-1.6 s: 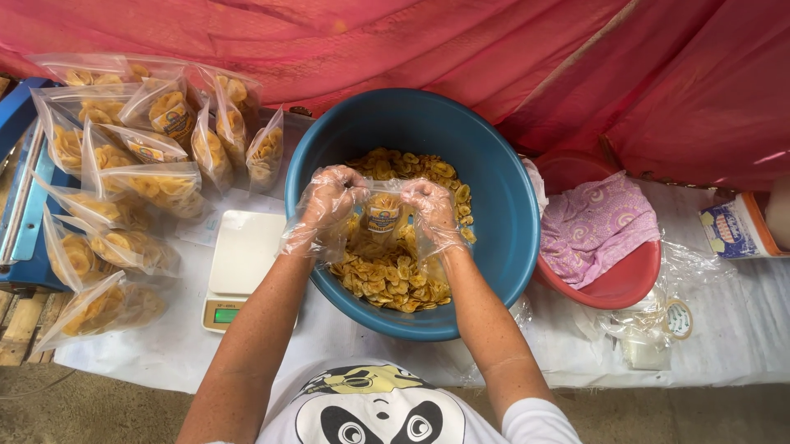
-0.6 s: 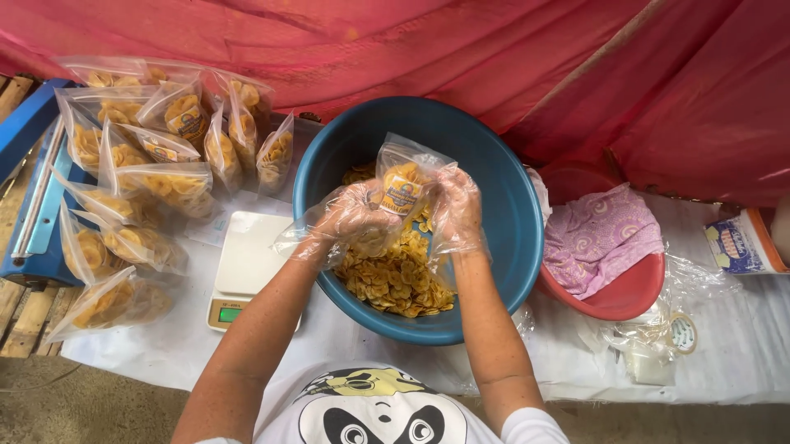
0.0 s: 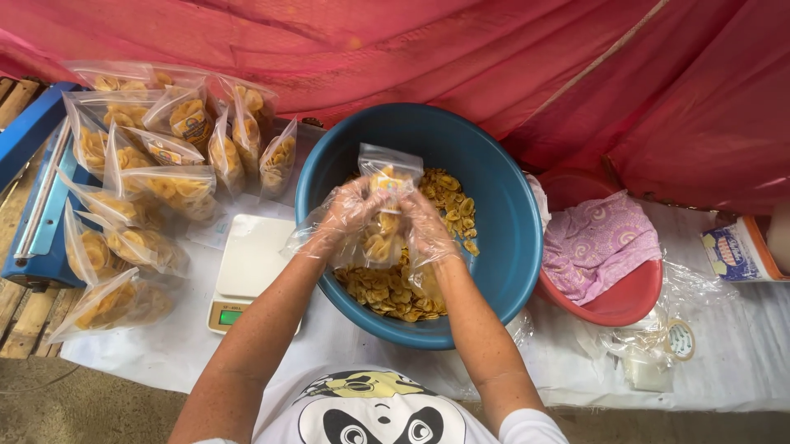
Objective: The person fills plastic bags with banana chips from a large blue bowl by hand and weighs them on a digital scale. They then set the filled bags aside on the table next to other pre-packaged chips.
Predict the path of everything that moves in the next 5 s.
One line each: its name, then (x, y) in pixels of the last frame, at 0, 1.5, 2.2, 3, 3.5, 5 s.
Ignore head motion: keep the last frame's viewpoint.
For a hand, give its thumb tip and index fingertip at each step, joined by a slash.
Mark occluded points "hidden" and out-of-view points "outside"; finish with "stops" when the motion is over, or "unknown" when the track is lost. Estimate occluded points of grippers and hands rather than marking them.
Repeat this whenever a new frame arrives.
clear bag filled with banana chips: (386, 205) (366, 182) (380, 204) (186, 248) outside (200, 278)
left hand: (389, 195)/(390, 184) (370, 192)/(368, 159) (381, 205)/(387, 181) (228, 257)/(191, 232) outside (151, 373)/(110, 371)
right hand: (400, 197)/(392, 184) (369, 231)/(377, 198) (404, 197)/(405, 202) (394, 202)/(393, 201) (388, 203)/(387, 200) (582, 229)/(586, 224)

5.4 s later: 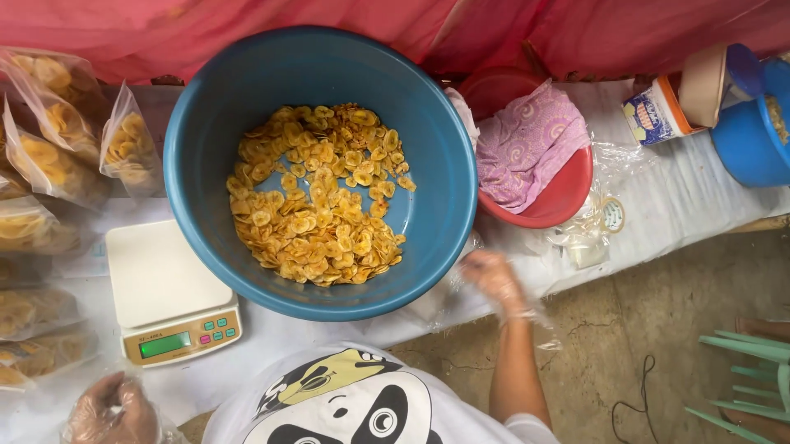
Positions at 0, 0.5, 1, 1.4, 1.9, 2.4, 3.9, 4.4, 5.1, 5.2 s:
empty clear zip bag with label: hidden hidden hidden hidden hidden (492, 289) (335, 187) stops
empty clear zip bag with white sticker: hidden hidden hidden hidden hidden (486, 292) (375, 120) stops
left hand: (123, 392)/(122, 389) (160, 348)/(156, 342) (172, 333)/(167, 326) (176, 322)/(170, 312) (182, 324)/(176, 314) (162, 269)/(149, 260) (330, 163)/(332, 157) (331, 164)/(332, 163) stops
right hand: (463, 276)/(461, 266) (424, 312)/(424, 296) (425, 304)/(425, 298) (422, 309)/(420, 301) (425, 305)/(423, 293) (556, 272)/(557, 261) (339, 167)/(338, 155) (342, 173)/(338, 163) stops

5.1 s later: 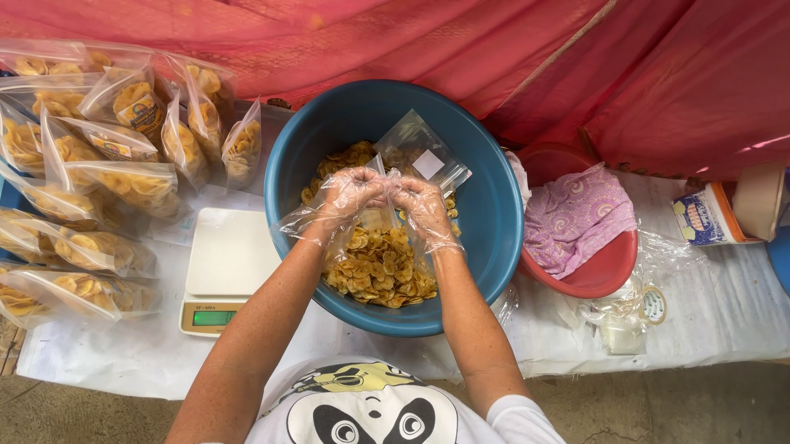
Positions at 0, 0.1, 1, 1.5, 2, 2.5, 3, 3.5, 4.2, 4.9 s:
empty clear zip bag with label: (378, 206) (379, 205) (378, 206) (377, 207) (378, 207) (378, 206) (379, 206) (378, 206) (371, 186) (378, 181)
left hand: (384, 182)/(383, 184) (386, 184)/(384, 184) (388, 197)/(385, 187) (387, 185)/(384, 187) (384, 185)/(384, 186) (383, 183)/(384, 185) (381, 181)/(384, 183) (383, 184)/(385, 185) (385, 191)/(378, 197) (384, 208)/(382, 202)
right hand: (391, 191)/(387, 185) (391, 190)/(387, 185) (396, 187)/(391, 184) (392, 195)/(388, 186) (395, 193)/(392, 188) (395, 191)/(392, 186) (395, 192)/(392, 188) (396, 190)/(393, 184) (375, 201)/(374, 196) (382, 197)/(381, 204)

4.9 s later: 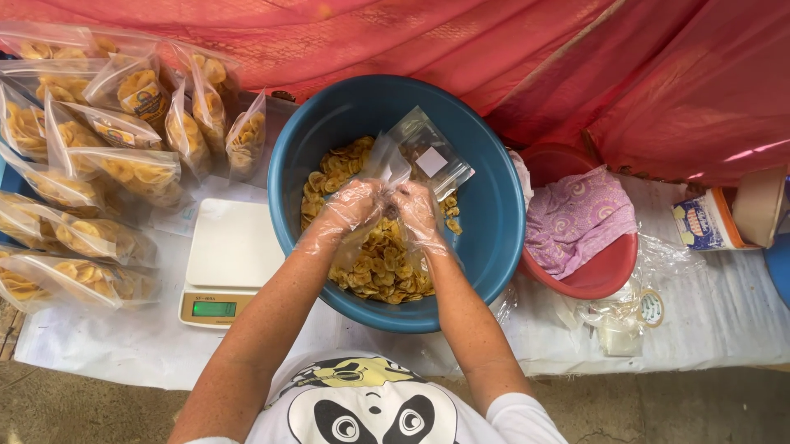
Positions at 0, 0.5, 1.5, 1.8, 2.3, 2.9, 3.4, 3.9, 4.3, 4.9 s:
empty clear zip bag with label: (384, 175) (383, 177) (392, 182) (402, 204) (375, 217) (380, 225) (396, 225) (404, 219) (404, 208) (406, 198)
left hand: (389, 203)/(387, 196) (390, 208)/(386, 209) (380, 183)/(373, 180) (407, 226)/(410, 148) (387, 223)/(413, 189) (391, 232)/(428, 199) (399, 234)/(421, 208) (395, 238)/(418, 221) (402, 212)/(404, 216) (363, 192)/(364, 186)
right hand: (387, 192)/(386, 198) (391, 193)/(388, 197) (395, 176)/(392, 190) (397, 192)/(391, 188) (405, 242)/(401, 218) (420, 212)/(399, 205) (422, 190)/(414, 187) (437, 185)/(429, 183) (441, 183)/(433, 181) (446, 186)/(437, 185)

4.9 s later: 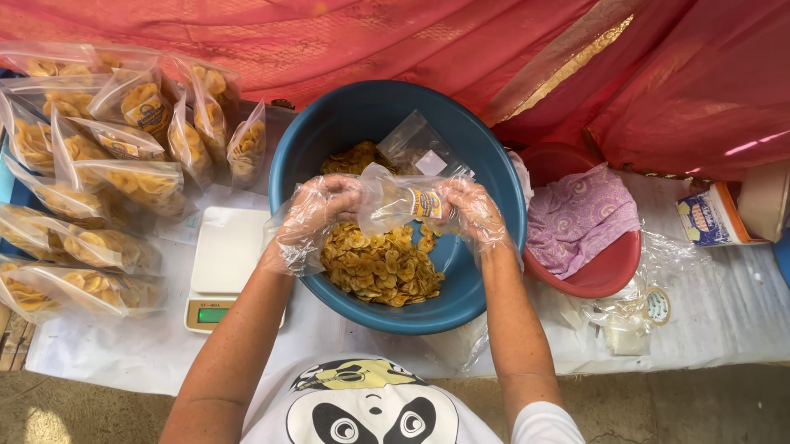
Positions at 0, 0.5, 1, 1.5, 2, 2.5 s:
empty clear zip bag with label: (405, 203) (390, 213) (388, 194) (386, 199) stops
left hand: (360, 198)/(362, 192) (358, 192)/(358, 191) (341, 169)/(350, 170) (342, 195)/(347, 194) (346, 182)/(349, 187) (345, 186)/(324, 141)
right hand: (445, 190)/(435, 189) (440, 213)/(434, 205) (431, 208)/(426, 202) (434, 211)/(425, 212) (433, 220)/(417, 209) (428, 206)/(415, 193)

